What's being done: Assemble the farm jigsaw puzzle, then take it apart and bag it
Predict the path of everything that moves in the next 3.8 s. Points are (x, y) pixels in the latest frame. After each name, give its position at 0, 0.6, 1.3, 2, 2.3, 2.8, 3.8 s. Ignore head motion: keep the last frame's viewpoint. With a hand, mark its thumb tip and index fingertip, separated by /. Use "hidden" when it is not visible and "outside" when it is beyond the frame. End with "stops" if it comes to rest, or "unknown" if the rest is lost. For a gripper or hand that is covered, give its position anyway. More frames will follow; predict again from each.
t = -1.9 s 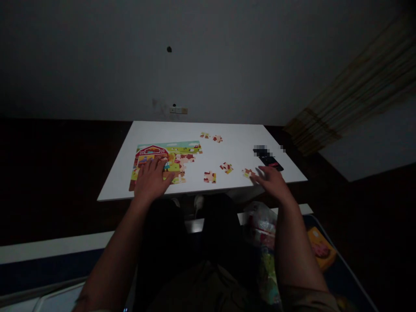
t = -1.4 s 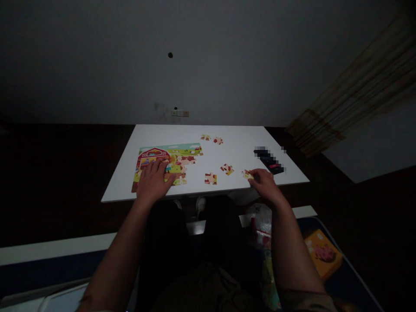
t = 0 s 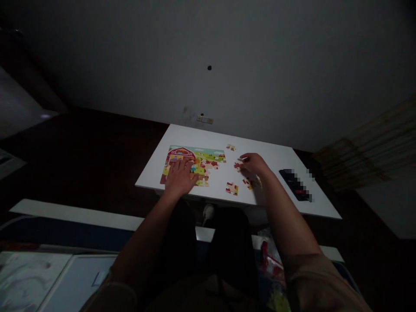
pink cow-patterned puzzle piece: (239, 166) (216, 169) (212, 171) (213, 169) (213, 169) (213, 169) hidden
yellow-green fence puzzle piece: (231, 147) (231, 147) (231, 147) (231, 147) (230, 147) (232, 155) (215, 179)
right hand: (240, 166)/(241, 158) (219, 171)/(216, 168) (216, 176)/(211, 170) (224, 167)/(220, 162) (231, 147)/(233, 141) (235, 159)/(233, 152) (221, 181)/(218, 175)

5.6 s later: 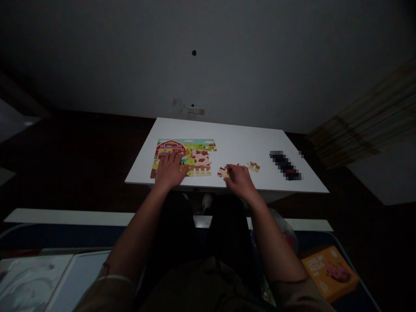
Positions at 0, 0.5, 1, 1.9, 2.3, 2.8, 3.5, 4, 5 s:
fence corner puzzle piece: (254, 166) (254, 166) (252, 167) (218, 171) (213, 170) (213, 171) (217, 171) stops
pink and yellow puzzle piece: (223, 172) (224, 174) (228, 180) stops
right hand: (228, 178)/(226, 166) (232, 176)/(230, 164) (254, 174)/(252, 165) (225, 168)/(221, 164) (220, 167)/(216, 164) (218, 169)/(215, 168) (237, 172)/(240, 164) (241, 175)/(238, 166) (238, 162)/(235, 159)

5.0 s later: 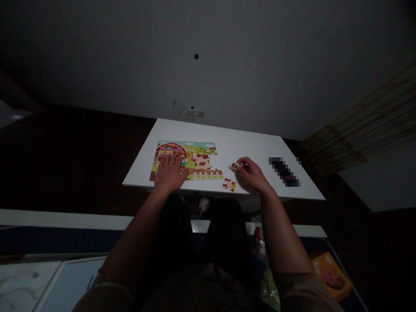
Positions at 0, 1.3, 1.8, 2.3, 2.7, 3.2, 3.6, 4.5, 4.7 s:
red-spotted puzzle piece: (235, 166) (216, 164) (216, 164) (214, 164) (217, 162) (216, 157) stops
right hand: (240, 168)/(237, 164) (218, 168)/(214, 165) (218, 169)/(214, 165) (216, 168)/(214, 164) (214, 169)/(214, 160) (215, 158)/(217, 152) (214, 158)/(214, 155) (231, 189)/(231, 178) (231, 187)/(230, 181)

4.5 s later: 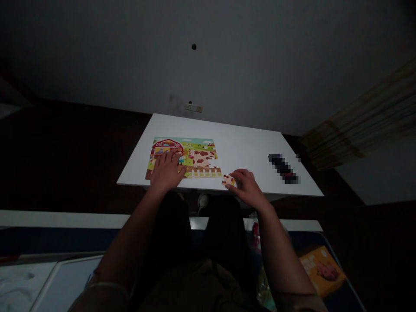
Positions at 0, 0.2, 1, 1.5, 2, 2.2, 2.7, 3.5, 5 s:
farm jigsaw puzzle: (183, 157) (183, 157) (183, 157) (183, 157) (183, 157) (183, 157) (183, 157) (187, 157) (196, 158)
pink and yellow puzzle piece: (229, 180) (228, 181) (227, 180) (219, 163) (212, 160) (212, 160) (211, 160) hidden hidden
left hand: (184, 167)/(182, 153) (185, 167)/(183, 154) (185, 167)/(183, 154) (185, 166)/(182, 154) (185, 167)/(183, 154) (185, 166)/(182, 154) (185, 166)/(182, 153) (191, 166)/(186, 152) (198, 167)/(196, 153)
right hand: (229, 187)/(230, 176) (229, 185)/(228, 178) (229, 186)/(228, 176) (220, 164)/(219, 156) (216, 162)/(213, 154) (216, 161)/(212, 154) (214, 165)/(210, 161) (206, 170)/(209, 158) unknown

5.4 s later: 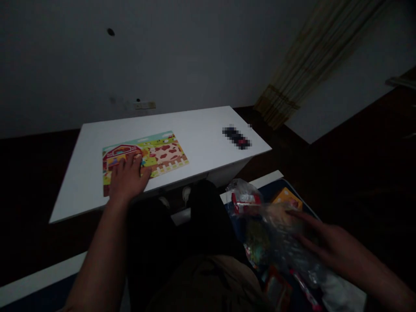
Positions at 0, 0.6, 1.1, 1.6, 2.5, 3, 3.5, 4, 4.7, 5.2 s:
farm jigsaw puzzle: (144, 159) (164, 150) (178, 143) (177, 140) (186, 146) (186, 150) stops
clear plastic bag: (286, 236) (193, 149) (191, 149) (120, 163) (125, 168) stops
left hand: (149, 168)/(141, 156) (173, 155)/(162, 146) (158, 147)/(157, 134) (101, 167)/(72, 147) (178, 191)/(186, 181) (177, 186)/(169, 163) (181, 180)/(182, 168) (179, 168)/(185, 158) (179, 174)/(186, 163) (188, 172)/(191, 161)
right hand: (298, 215)/(300, 195) (198, 161)/(211, 134) (194, 173)/(200, 159) (134, 193)/(123, 180) (177, 184)/(166, 173) (183, 172)/(176, 168) (186, 175)/(178, 167) (200, 162)/(194, 153) (201, 175)/(195, 170) (208, 162)/(202, 157)

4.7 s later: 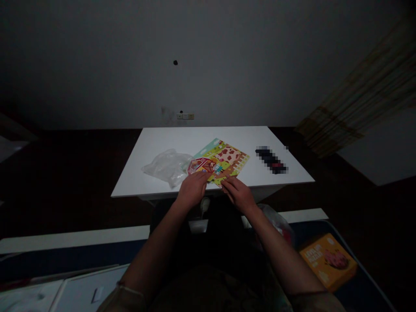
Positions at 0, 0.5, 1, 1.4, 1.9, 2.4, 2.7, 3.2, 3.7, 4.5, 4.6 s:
handful of teal-backed puzzle pieces: hidden hidden hidden hidden (206, 165) (209, 164) (209, 167) (211, 179) (179, 176) (156, 160) (156, 160)
left hand: (206, 183)/(214, 175) (214, 183)/(219, 174) (217, 188)/(222, 180) (210, 181)/(216, 172) (204, 165)/(207, 165) (207, 161)/(213, 161) (202, 162)/(205, 163) (212, 187)/(218, 171) (169, 170)/(172, 158) (184, 186)/(188, 181) (201, 195)/(208, 187)
right hand: (226, 190)/(221, 183) (236, 178)/(230, 172) (232, 187)/(226, 175) (233, 189)/(227, 180) (239, 172)/(237, 166) (223, 168)/(217, 166) (212, 172)/(215, 166) (216, 173)/(214, 168) (184, 179)/(178, 172) (206, 181)/(199, 172) (210, 183)/(208, 170)

